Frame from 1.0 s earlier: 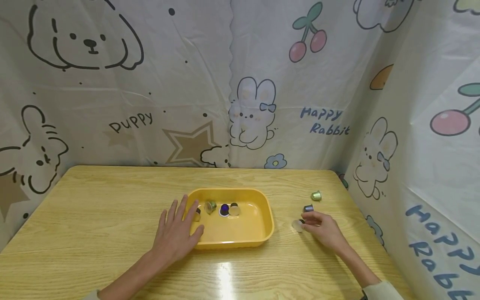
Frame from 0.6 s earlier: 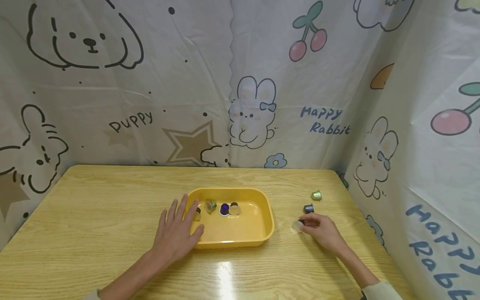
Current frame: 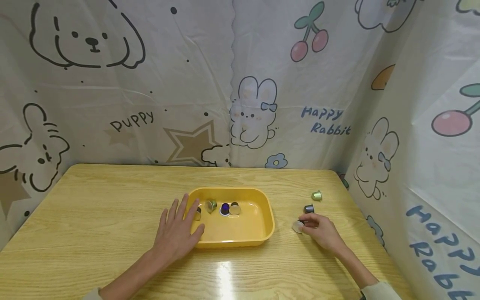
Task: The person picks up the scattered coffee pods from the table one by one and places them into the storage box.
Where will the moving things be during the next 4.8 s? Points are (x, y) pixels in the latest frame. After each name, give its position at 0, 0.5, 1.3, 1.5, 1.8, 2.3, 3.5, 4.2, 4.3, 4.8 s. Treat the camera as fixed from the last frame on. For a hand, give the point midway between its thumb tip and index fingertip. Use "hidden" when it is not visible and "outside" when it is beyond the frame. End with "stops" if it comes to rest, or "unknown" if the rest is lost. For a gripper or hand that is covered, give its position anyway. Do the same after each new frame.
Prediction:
dark coffee pod with silver foil lid: (299, 226) (300, 214) (282, 200) (279, 198) (273, 198) (260, 198) (246, 206) (243, 209) stops
right hand: (297, 220) (297, 210) (282, 197) (278, 196) (271, 195) (259, 196) (244, 202) (241, 206) stops

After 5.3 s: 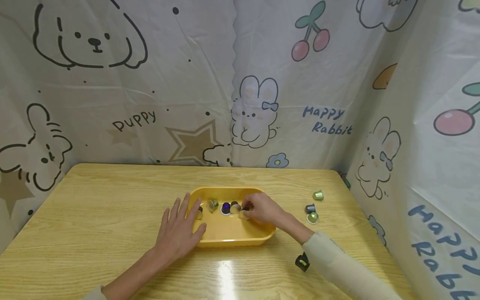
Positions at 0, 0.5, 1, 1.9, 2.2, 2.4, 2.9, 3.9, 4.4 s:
right hand: (243, 210) (242, 211) (244, 206) (267, 192) (280, 192) (290, 194) (307, 201) (317, 214) (315, 216)

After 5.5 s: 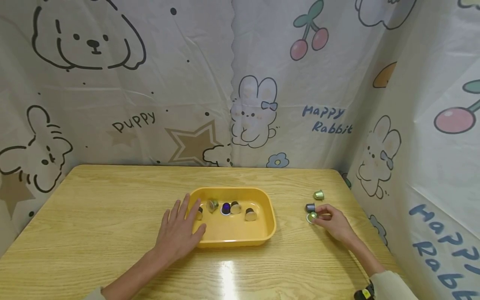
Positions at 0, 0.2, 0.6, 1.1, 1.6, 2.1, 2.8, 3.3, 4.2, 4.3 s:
green coffee pod: (312, 217) (312, 217) (313, 218) (311, 216) (309, 209) (295, 201) (262, 199) (242, 202) (219, 211) (219, 211)
right hand: (311, 214) (311, 214) (312, 214) (311, 211) (309, 206) (294, 198) (263, 196) (242, 200) (222, 209) (221, 209)

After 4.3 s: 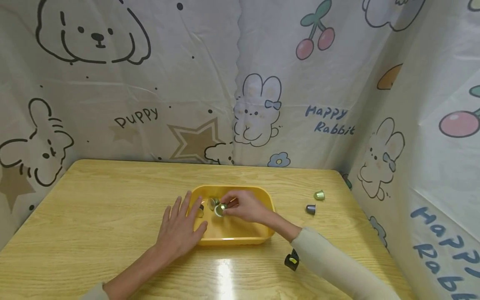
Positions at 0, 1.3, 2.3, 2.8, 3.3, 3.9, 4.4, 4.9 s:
green coffee pod: (221, 209) (212, 220) stops
right hand: (222, 207) (213, 217) (214, 213) (227, 203) (250, 200) (287, 201) (307, 204) (313, 207)

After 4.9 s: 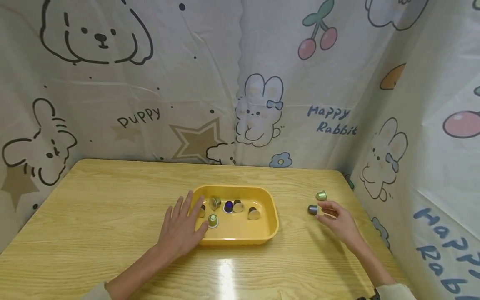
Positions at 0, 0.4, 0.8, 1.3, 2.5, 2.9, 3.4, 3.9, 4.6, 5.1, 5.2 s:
blue-gray coffee pod: (313, 209) (313, 209) (313, 209) (313, 209) (313, 208) (312, 208) (312, 210) (310, 207) (290, 197) (265, 197) (259, 198)
right hand: (315, 207) (317, 211) (316, 212) (315, 212) (309, 204) (308, 205) (308, 208) (306, 205) (286, 197) (262, 197) (256, 198)

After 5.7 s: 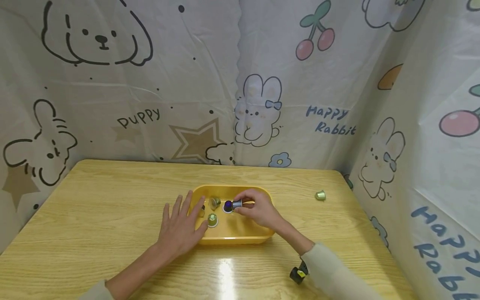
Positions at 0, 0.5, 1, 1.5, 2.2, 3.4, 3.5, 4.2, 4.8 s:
blue-gray coffee pod: (236, 204) (230, 212) (226, 215) (224, 218) (223, 218) (222, 233) stops
right hand: (235, 205) (228, 211) (224, 215) (223, 217) (222, 217) (244, 201) (250, 199) (290, 191) (316, 196)

